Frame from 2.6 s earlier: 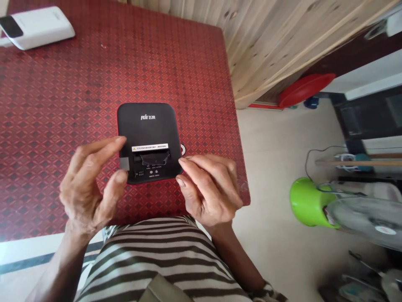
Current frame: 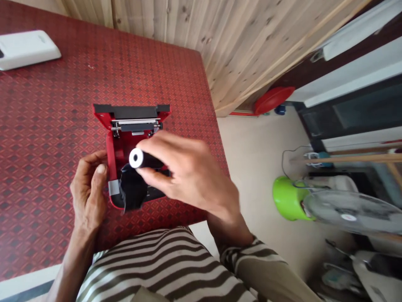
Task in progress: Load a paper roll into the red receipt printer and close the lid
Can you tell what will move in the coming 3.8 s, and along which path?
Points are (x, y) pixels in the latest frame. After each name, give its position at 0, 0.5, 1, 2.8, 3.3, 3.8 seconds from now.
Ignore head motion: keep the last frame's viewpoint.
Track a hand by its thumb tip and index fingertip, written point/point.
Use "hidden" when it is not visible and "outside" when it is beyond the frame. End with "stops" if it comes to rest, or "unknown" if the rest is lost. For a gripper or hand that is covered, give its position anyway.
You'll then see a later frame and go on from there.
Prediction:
black paper roll with white core: (145, 159) (180, 130) (166, 138) (166, 138) (166, 138) hidden
black paper roll with white core: (171, 165) (171, 165) (171, 165) (174, 202) (185, 171) (149, 162)
right hand: (144, 161)/(140, 154) (176, 136)/(181, 131) (169, 147)/(171, 132) (172, 235)/(150, 195) (166, 204)/(161, 161) (143, 175)/(144, 158)

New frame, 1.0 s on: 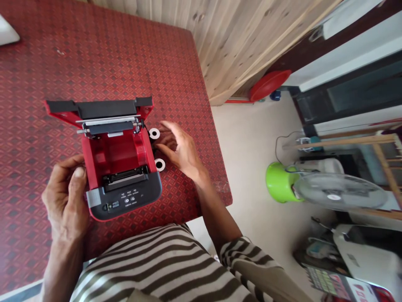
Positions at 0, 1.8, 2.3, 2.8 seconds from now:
black paper roll with white core: (160, 164) (161, 213) (172, 176) (132, 166)
right hand: (158, 145)/(159, 128) (153, 262)/(127, 213) (145, 226)/(141, 170) (123, 184)/(124, 164)

